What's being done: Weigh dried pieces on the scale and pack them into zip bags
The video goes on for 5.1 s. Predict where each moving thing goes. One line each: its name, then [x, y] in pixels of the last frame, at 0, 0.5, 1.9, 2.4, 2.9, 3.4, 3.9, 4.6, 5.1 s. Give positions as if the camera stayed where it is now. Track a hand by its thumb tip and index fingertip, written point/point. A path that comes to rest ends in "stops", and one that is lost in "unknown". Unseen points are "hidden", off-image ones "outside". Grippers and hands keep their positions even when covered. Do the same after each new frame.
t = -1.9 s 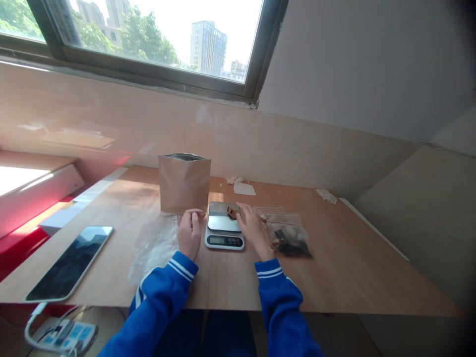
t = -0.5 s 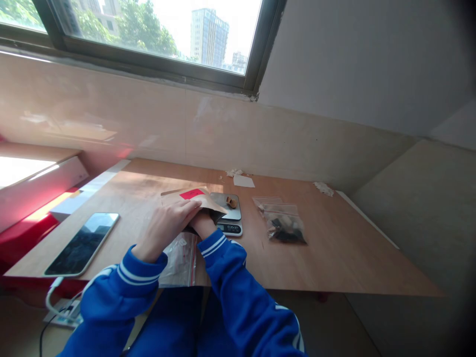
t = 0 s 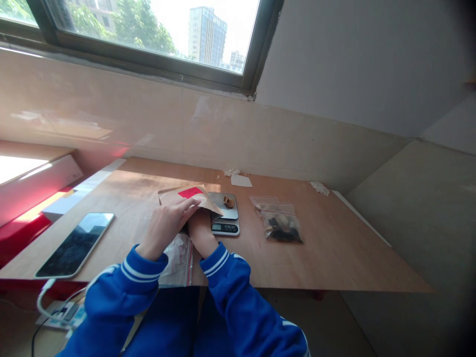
left hand: [197, 207]/[198, 203] [200, 209]/[200, 205] [191, 200]/[191, 196] [187, 208]/[191, 199] [190, 208]/[194, 200] [189, 207]/[192, 199] [191, 208]/[194, 200] [188, 205]/[191, 199] [188, 204]/[192, 198]

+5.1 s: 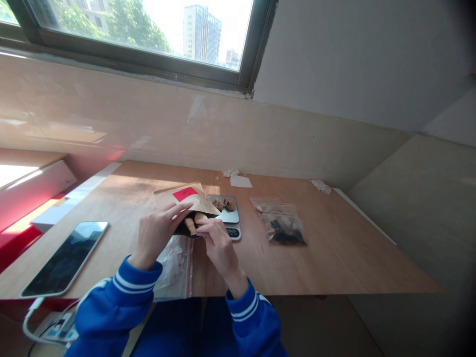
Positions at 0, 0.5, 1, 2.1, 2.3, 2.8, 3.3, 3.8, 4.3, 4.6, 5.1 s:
handful of pale and dark dried slices: [196, 222] [236, 214] [230, 210] stops
left hand: [185, 211]/[189, 204] [181, 207]/[184, 200] [181, 208]/[183, 200] [180, 208]/[182, 201] [181, 209]/[183, 201] [182, 214]/[186, 205] [183, 215]/[188, 207] [180, 212]/[183, 203] [177, 203]/[178, 196] [174, 202]/[175, 196] [173, 199]/[174, 194]
right hand: [204, 231]/[195, 235] [239, 214]/[241, 216] [234, 208]/[235, 209] [220, 215]/[215, 217] [218, 224]/[208, 225] [179, 219]/[177, 212] [180, 219]/[176, 209] [191, 226]/[178, 218] [229, 215]/[229, 211] [228, 204]/[230, 205] [243, 206]/[237, 205]

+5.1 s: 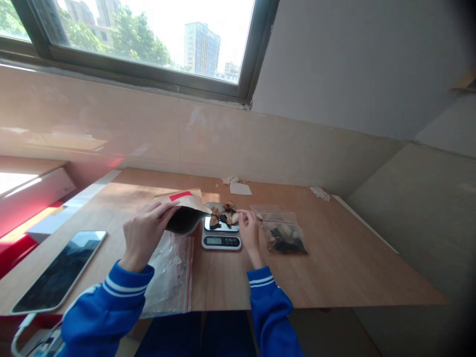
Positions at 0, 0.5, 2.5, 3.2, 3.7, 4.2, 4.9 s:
brown paper pouch with red label: [182, 209] [174, 185] stops
clear zip bag with red seal: hidden hidden [172, 255] [197, 226] [190, 224] [190, 221] [187, 222]
handful of pale and dark dried slices: [234, 218] [234, 218] [234, 218] [234, 218] [229, 217] [234, 216] [190, 214]
left hand: [174, 208]/[174, 203] [160, 160]/[157, 160] [195, 252]/[194, 255] [183, 221]/[180, 232] [187, 213]/[185, 225] [191, 217]/[187, 229] [189, 218]/[190, 229]
right hand: [243, 215]/[237, 213] [246, 221]/[241, 216] [226, 239]/[218, 235] [222, 223]/[220, 229] [228, 220]/[229, 215] [236, 219]/[238, 216] [203, 222]/[198, 217]

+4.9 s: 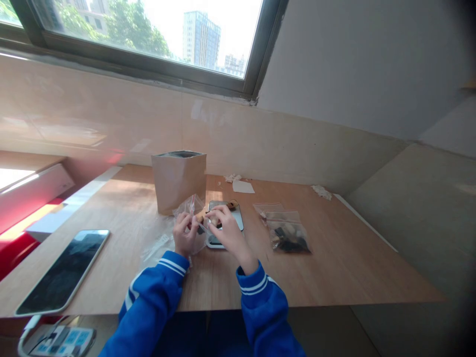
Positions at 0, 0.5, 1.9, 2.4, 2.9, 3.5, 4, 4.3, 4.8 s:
clear zip bag with red seal: [193, 221] [195, 223] [199, 232] [200, 231] [199, 230] [198, 228] [213, 226] [231, 226] [223, 232]
curled brown dried pieces: [220, 210] [219, 210] [203, 215] hidden hidden hidden hidden hidden hidden
left hand: [195, 217]/[195, 229] [191, 213]/[195, 224] [196, 219]/[202, 221] [194, 218]/[200, 222] [192, 216]/[199, 222] [184, 213]/[192, 220] [204, 217]/[215, 215] [201, 225]/[197, 212] [204, 226]/[208, 224]
right hand: [209, 222]/[204, 217] [217, 214]/[213, 205] [206, 210]/[203, 222] [221, 202]/[214, 211] [224, 206]/[224, 202] [212, 206]/[211, 202] [222, 217]/[219, 211] [254, 220]/[242, 215] [245, 226]/[235, 215]

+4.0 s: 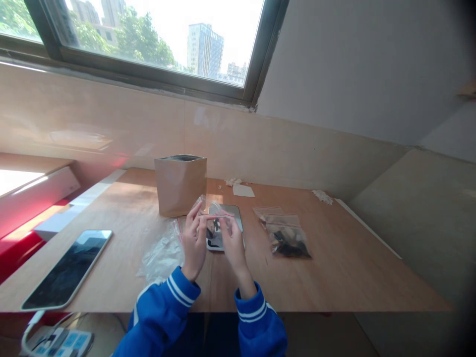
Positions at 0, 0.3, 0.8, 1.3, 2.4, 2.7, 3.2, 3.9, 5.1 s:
clear zip bag with red seal: [212, 227] [230, 228] [221, 233] [231, 236] [221, 250] [222, 250] [222, 251] stops
left hand: [203, 218]/[213, 217] [200, 227]/[197, 214] [203, 227]/[206, 225] [216, 229]/[218, 227] [202, 232]/[201, 233] [204, 232]/[202, 232] [208, 234]/[206, 235] [211, 238]/[211, 238] [214, 240]/[213, 240]
right hand: [221, 219]/[218, 213] [252, 222]/[240, 217] [242, 227]/[233, 217] [258, 227]/[243, 223] [249, 238]/[243, 239] [251, 237]/[244, 240] [245, 238]/[240, 238] [242, 239]/[239, 240] [238, 242]/[237, 243]

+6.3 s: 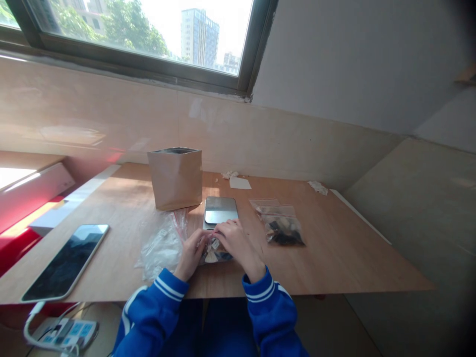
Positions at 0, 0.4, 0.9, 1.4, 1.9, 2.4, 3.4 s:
clear zip bag with red seal: [215, 249] [212, 248] [215, 247] [217, 247] [251, 239] [281, 228] [287, 245]
left hand: [209, 236]/[213, 236] [204, 235]/[208, 236] [203, 233]/[205, 233] [200, 231]/[205, 231] [201, 232]/[209, 241] [203, 233]/[208, 247] [183, 202]/[182, 191]
right hand: [215, 232]/[214, 237] [214, 232]/[213, 237] [226, 231]/[223, 238] [236, 231]/[232, 236] [275, 217]/[272, 225] [299, 218]/[300, 221] [281, 240]/[282, 231]

